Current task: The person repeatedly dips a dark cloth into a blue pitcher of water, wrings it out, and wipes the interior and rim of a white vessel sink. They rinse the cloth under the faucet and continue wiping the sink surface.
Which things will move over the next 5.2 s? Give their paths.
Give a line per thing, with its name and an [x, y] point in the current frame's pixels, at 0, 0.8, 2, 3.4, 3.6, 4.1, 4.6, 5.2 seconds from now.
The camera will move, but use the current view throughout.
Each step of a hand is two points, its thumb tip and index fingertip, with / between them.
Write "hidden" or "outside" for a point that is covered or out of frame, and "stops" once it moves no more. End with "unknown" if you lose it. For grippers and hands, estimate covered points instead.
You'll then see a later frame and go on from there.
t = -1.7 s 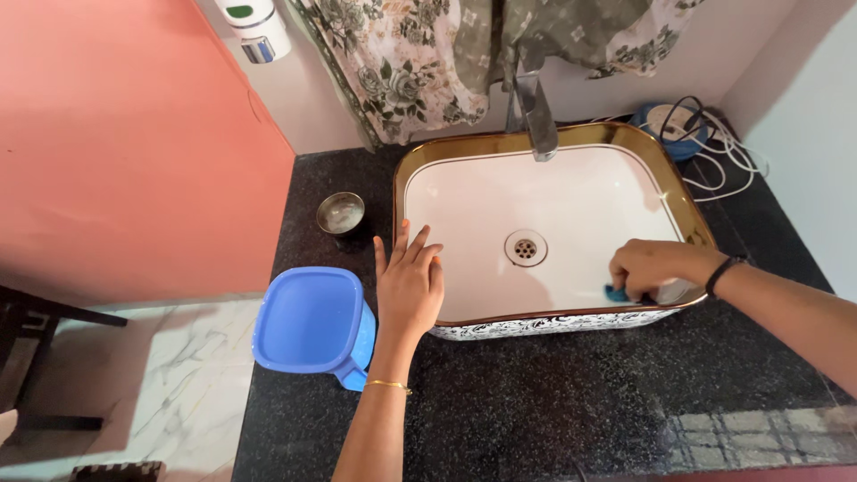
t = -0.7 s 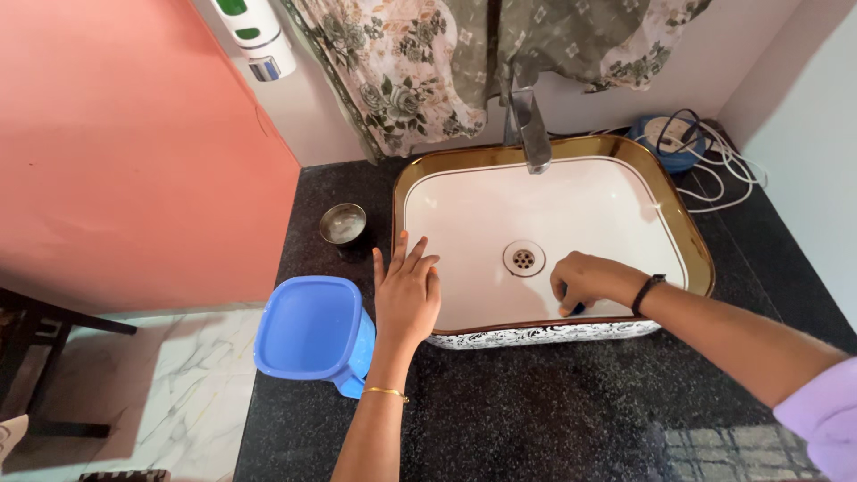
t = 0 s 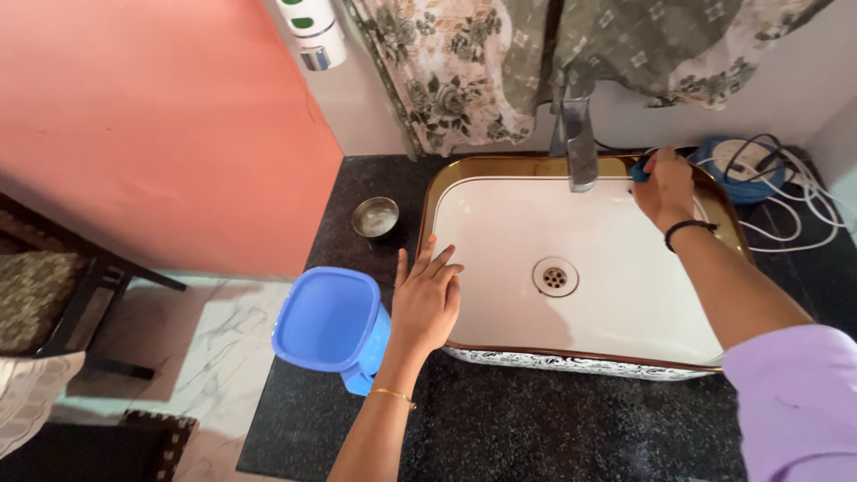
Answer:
dark teal scrub cloth: [641, 170] [508, 219] [341, 305] [339, 306] [336, 306] [338, 302] [336, 307] [335, 313]
left hand: [452, 278]/[459, 272] [442, 282]/[444, 270] [305, 323]/[303, 283] [281, 329]/[306, 281] stops
right hand: [632, 182]/[647, 166] [517, 225]/[515, 217] [350, 311]/[350, 301] [352, 311]/[364, 305] [349, 312]/[361, 307] [352, 309]/[360, 297] [344, 306]/[358, 297] [347, 316]/[355, 308]

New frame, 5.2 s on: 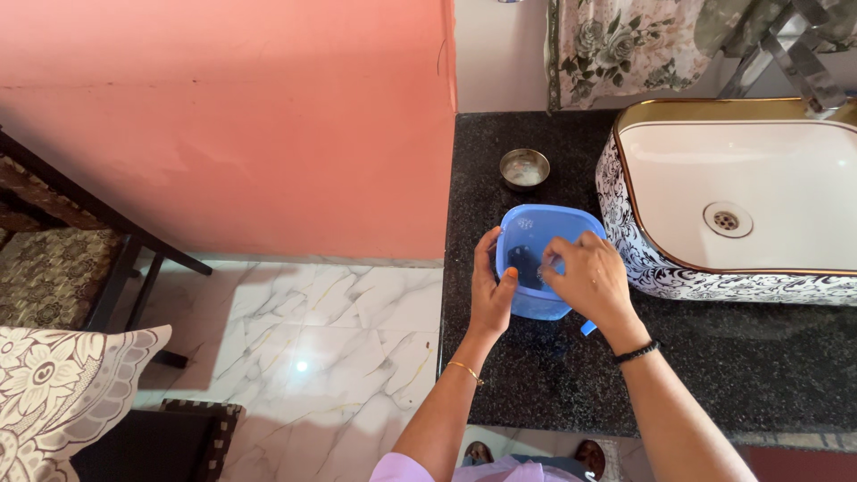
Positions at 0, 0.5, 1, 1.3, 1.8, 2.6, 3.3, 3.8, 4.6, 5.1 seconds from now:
dark teal scrub cloth: [526, 265] [524, 262] [526, 253] [533, 250] [536, 260] [542, 252] [532, 268] [533, 258] [528, 264] [526, 262]
right hand: [545, 267]/[549, 259] [542, 280]/[539, 276] [534, 273]/[547, 259] [553, 259]/[556, 247] [563, 259]/[541, 243] [537, 271]/[548, 246] [546, 282]/[535, 269] [530, 281]/[532, 254] [533, 281]/[526, 260] [533, 279]/[521, 257]

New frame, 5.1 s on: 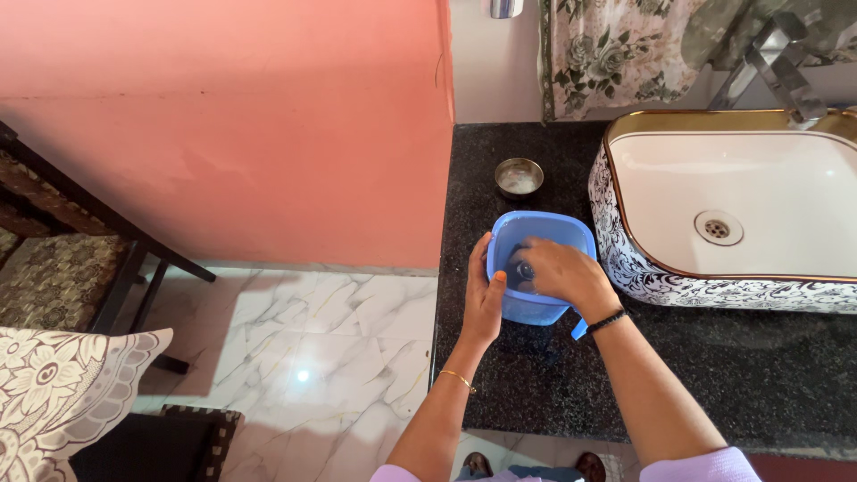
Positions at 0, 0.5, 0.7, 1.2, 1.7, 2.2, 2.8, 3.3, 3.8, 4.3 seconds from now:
dark teal scrub cloth: [520, 269] [518, 264] [518, 264] [519, 270] [518, 254] [523, 240] [519, 249] stops
right hand: [526, 286]/[515, 263] [518, 279]/[510, 261] [514, 276]/[511, 259] [515, 274]/[518, 264] [523, 275]/[513, 244] [514, 271]/[526, 225] [523, 264]/[523, 237] [517, 269]/[517, 247] [529, 263]/[517, 248] [525, 245]/[531, 232]

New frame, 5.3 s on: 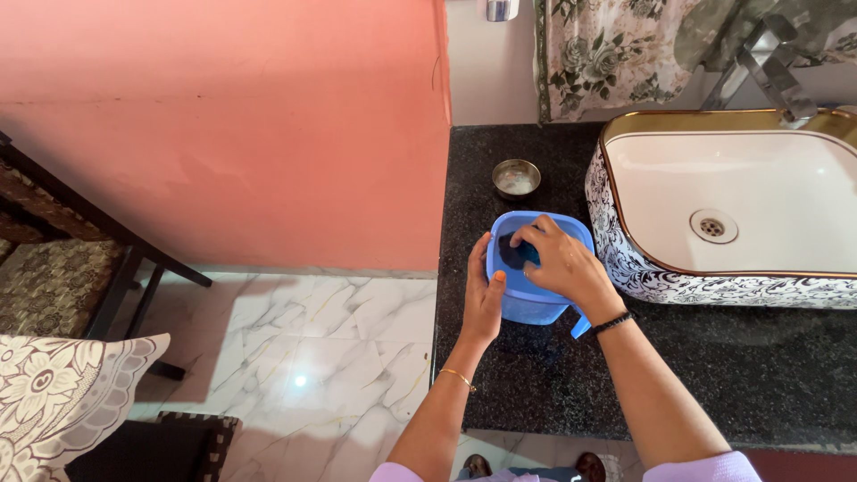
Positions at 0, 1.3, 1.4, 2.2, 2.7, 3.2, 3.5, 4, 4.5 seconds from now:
dark teal scrub cloth: [518, 252] [513, 262] [516, 263] [516, 269] [522, 250] [547, 228] [550, 217] [548, 223] [546, 236]
left hand: [501, 273]/[487, 235] [500, 274]/[486, 236] [500, 275]/[485, 236] [499, 274]/[485, 236] [496, 276]/[484, 236] [504, 268]/[472, 234] [538, 245]/[528, 222] [521, 228]/[547, 232] [535, 224]/[550, 228]
right hand: [531, 268]/[518, 243] [523, 277]/[519, 266] [520, 275]/[518, 264] [522, 271]/[517, 258] [533, 243]/[538, 232] [548, 208]/[550, 199] [549, 200]/[546, 187] [560, 201]/[564, 184] [567, 216]/[578, 206]

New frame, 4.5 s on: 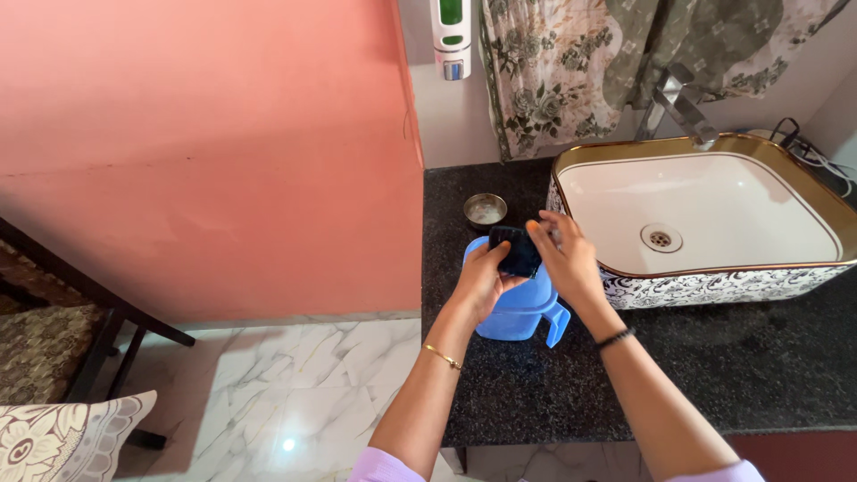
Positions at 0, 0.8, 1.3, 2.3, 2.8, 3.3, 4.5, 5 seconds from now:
dark teal scrub cloth: [516, 250] [512, 244] [514, 245] [517, 247] [503, 238] hidden [523, 248] [522, 248]
left hand: [505, 241]/[519, 244] [499, 210]/[509, 225] [502, 215]/[511, 245] [502, 214]/[503, 242] [492, 212]/[488, 235] [500, 218]/[509, 228] [508, 212]/[511, 248] [506, 216]/[509, 246]
right hand: [530, 231]/[540, 223] [514, 209]/[518, 225] [512, 219]/[518, 244] [504, 253]/[503, 242] [517, 280]/[537, 217] [514, 227]/[523, 240] [534, 216]/[521, 244] [537, 220]/[526, 240]

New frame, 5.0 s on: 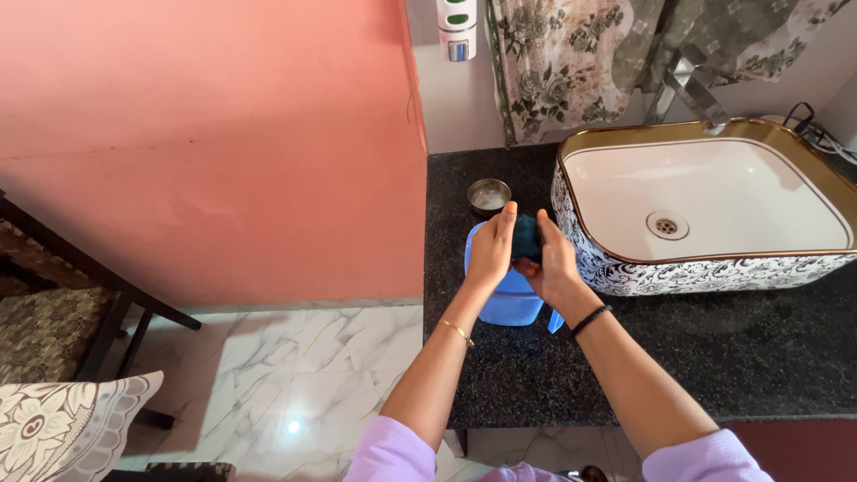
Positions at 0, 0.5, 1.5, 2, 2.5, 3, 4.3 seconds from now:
dark teal scrub cloth: [526, 237] [525, 235] [716, 258] [824, 271] [781, 261] [774, 258] [823, 276]
left hand: [510, 204]/[513, 235] [511, 210]/[513, 230] [639, 230]/[649, 211] [649, 254]/[637, 250] [640, 253]/[626, 253] [647, 255]/[639, 254] [635, 294]/[640, 263]
right hand: [542, 209]/[531, 229] [555, 209]/[534, 224] [683, 284]/[685, 256] [825, 276]/[813, 251] [792, 283]/[774, 263] [772, 284]/[774, 257] [805, 284]/[836, 265]

